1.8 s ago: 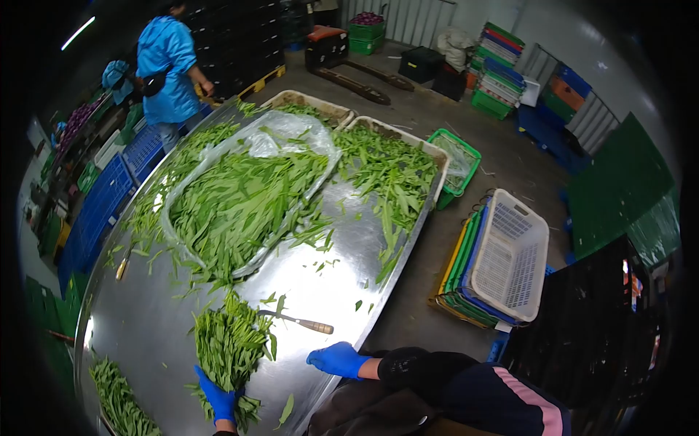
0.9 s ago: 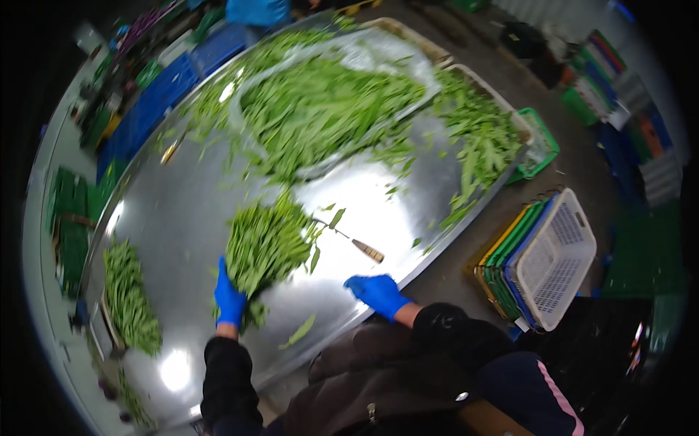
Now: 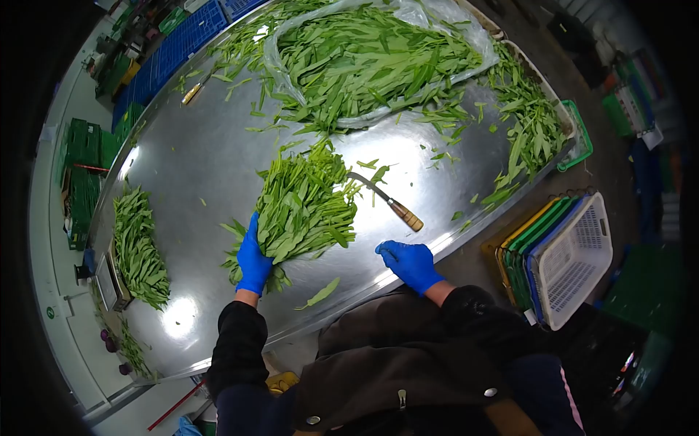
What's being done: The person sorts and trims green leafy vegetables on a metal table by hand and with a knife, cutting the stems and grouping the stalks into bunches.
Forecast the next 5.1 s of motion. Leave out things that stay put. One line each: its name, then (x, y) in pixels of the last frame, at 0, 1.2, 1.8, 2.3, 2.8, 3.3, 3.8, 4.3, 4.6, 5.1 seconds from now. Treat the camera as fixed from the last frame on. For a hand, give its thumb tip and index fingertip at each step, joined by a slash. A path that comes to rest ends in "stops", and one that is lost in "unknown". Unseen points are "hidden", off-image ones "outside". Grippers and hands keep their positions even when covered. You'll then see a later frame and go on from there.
bunch of green water spinach: (297, 213) (278, 224) (280, 237) (279, 243) (291, 238) (291, 244) (305, 248) (309, 269) (308, 262) (290, 251)
left hand: (278, 245)/(254, 213) (244, 250)/(233, 219) (254, 268)/(223, 226) (260, 276)/(215, 238) (265, 270)/(228, 231) (258, 278)/(242, 234) (261, 275)/(265, 235) (255, 287)/(260, 263) (262, 281)/(246, 243) (263, 279)/(232, 246)
right hand: (383, 254)/(382, 251) (386, 254)/(384, 251) (364, 226)/(360, 216) (358, 176)/(353, 171) (371, 168)/(378, 156) (353, 169)/(354, 151) (319, 182)/(323, 170) (354, 131)/(339, 129) (348, 156)/(323, 194) (318, 192)/(312, 162)

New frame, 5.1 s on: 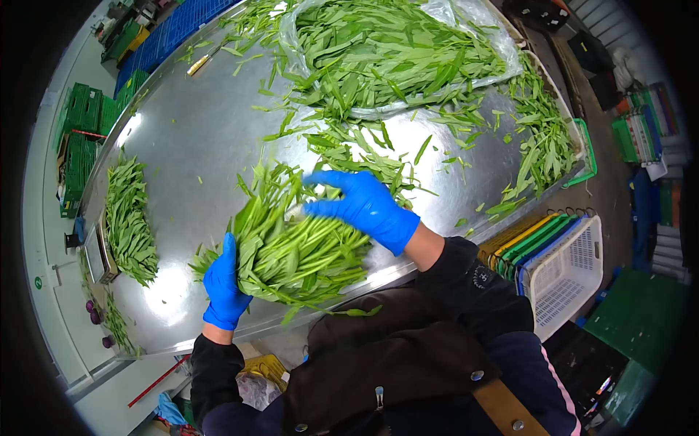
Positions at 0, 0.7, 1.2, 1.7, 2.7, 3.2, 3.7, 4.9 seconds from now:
bunch of green water spinach: (289, 245) (307, 265) (288, 250) (282, 236) (294, 244) (282, 238) (278, 234) (306, 221)
left hand: (258, 271)/(228, 236) (251, 279)/(268, 261) (255, 271)/(220, 232) (260, 266)/(220, 226) (263, 273)/(233, 231) (257, 264)/(209, 226) (256, 259)/(207, 224) (284, 259)/(220, 213)
right hand: (326, 187)/(323, 154) (319, 211)/(302, 179) (352, 167)/(339, 170) (325, 230)/(335, 198) (358, 179)/(352, 184) (367, 167)/(360, 158) (370, 150)/(361, 155) (360, 221)/(341, 214)

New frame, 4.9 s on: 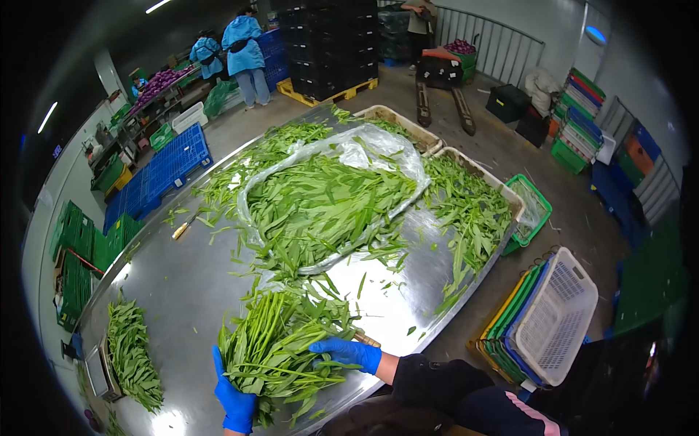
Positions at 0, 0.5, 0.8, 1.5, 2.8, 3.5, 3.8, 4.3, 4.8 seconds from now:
bunch of green water spinach: (273, 351) (280, 354) (242, 368) (223, 374) (233, 375) (232, 376) (232, 376) (238, 379) (233, 375)
left hand: (262, 376)/(215, 347) (258, 375)/(219, 345) (231, 385)/(193, 360) (215, 388)/(180, 362) (223, 389)/(187, 362) (226, 391)/(192, 364) (225, 391)/(193, 364) stops
right hand: (311, 347)/(299, 345) (330, 319)/(319, 325) (312, 348)/(315, 333) (258, 379)/(262, 379) (306, 354)/(307, 340) (266, 376)/(263, 367) (257, 378)/(258, 376) (290, 343)/(287, 345) (263, 379)/(260, 373)

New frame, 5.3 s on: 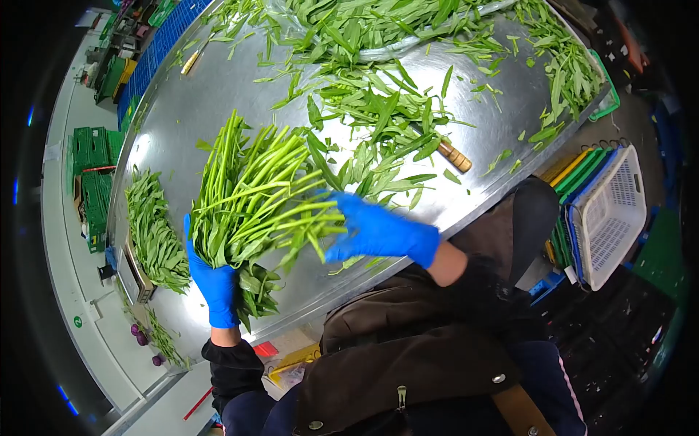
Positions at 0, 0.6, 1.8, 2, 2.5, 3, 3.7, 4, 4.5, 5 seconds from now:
bunch of green water spinach: (249, 207) (253, 205) (267, 233) (265, 236) (290, 235) (286, 240) (278, 229) (271, 234) (262, 236) (258, 253)
left hand: (238, 246)/(194, 218) (247, 244)/(195, 213) (241, 276)/(257, 265) (262, 287)/(269, 263) (273, 299)/(273, 263) (274, 294)/(273, 259) (261, 285)/(272, 270) (258, 283)/(270, 273) (245, 283)/(267, 275) (241, 289)/(264, 283)
right hand: (324, 248)/(321, 199) (364, 174)/(340, 169) (344, 148)/(352, 107) (297, 198)/(307, 136) (323, 148)/(328, 107) (309, 176)/(296, 170) (354, 176)/(366, 162) (333, 177)/(347, 170) (359, 179)/(348, 167) (385, 131)/(371, 127)

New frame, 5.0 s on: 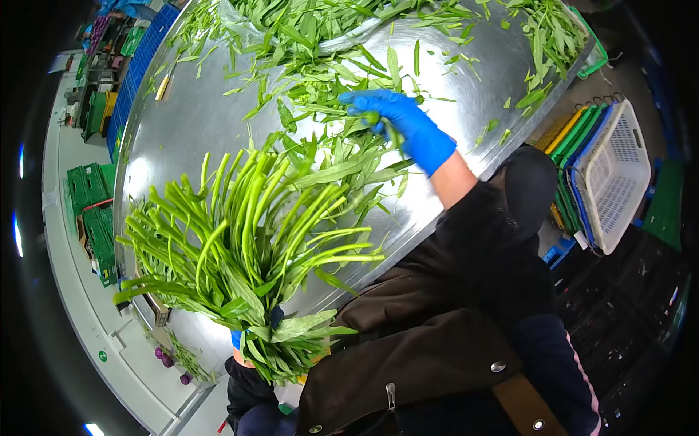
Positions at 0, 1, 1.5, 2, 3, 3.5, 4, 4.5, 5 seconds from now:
bunch of green water spinach: (249, 267) (278, 275) (281, 277) (262, 258) (229, 266) (238, 275) (258, 272) (201, 285) (165, 259)
left hand: (238, 305)/(261, 295) (246, 306)/(271, 299) (248, 303)/(274, 296) (243, 300)/(271, 293) (227, 313)/(257, 302) (235, 310)/(258, 303) (241, 312)/(252, 296) (210, 317)/(218, 303) (174, 297)/(174, 281)
right hand: (349, 124)/(336, 122) (320, 119)/(325, 106) (282, 166)/(279, 164) (327, 129)/(322, 148) (348, 130)/(329, 140) (312, 137)/(305, 146) (275, 121)/(277, 130) (298, 252)/(280, 240) (243, 223)/(222, 203)

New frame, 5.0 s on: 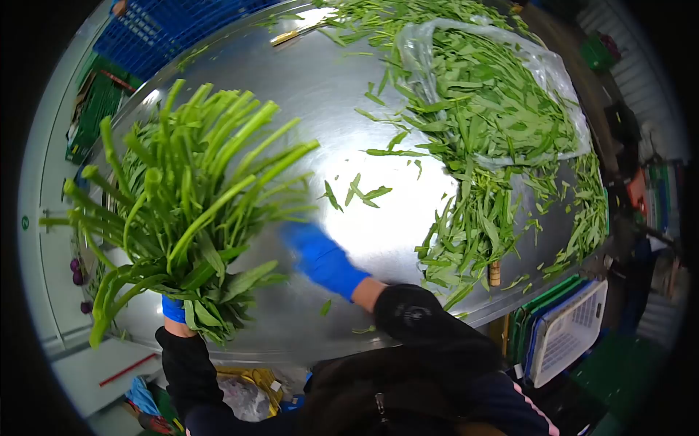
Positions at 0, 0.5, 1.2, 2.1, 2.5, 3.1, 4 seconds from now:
bunch of green water spinach: (188, 223) (294, 229) (293, 229) (293, 227) (285, 228) (282, 226) (290, 231)
left hand: (177, 274)/(184, 254) (258, 238)/(281, 200) (296, 207)/(273, 173) (301, 213)/(280, 180) (301, 218)/(271, 180) (303, 217)/(268, 181) (292, 218)/(281, 186)
right hand: (307, 247)/(301, 215) (405, 202)/(416, 171) (348, 229)/(337, 223) (361, 170)/(364, 164) (343, 156)/(352, 151) (346, 146)/(346, 145) (351, 213)/(350, 200)

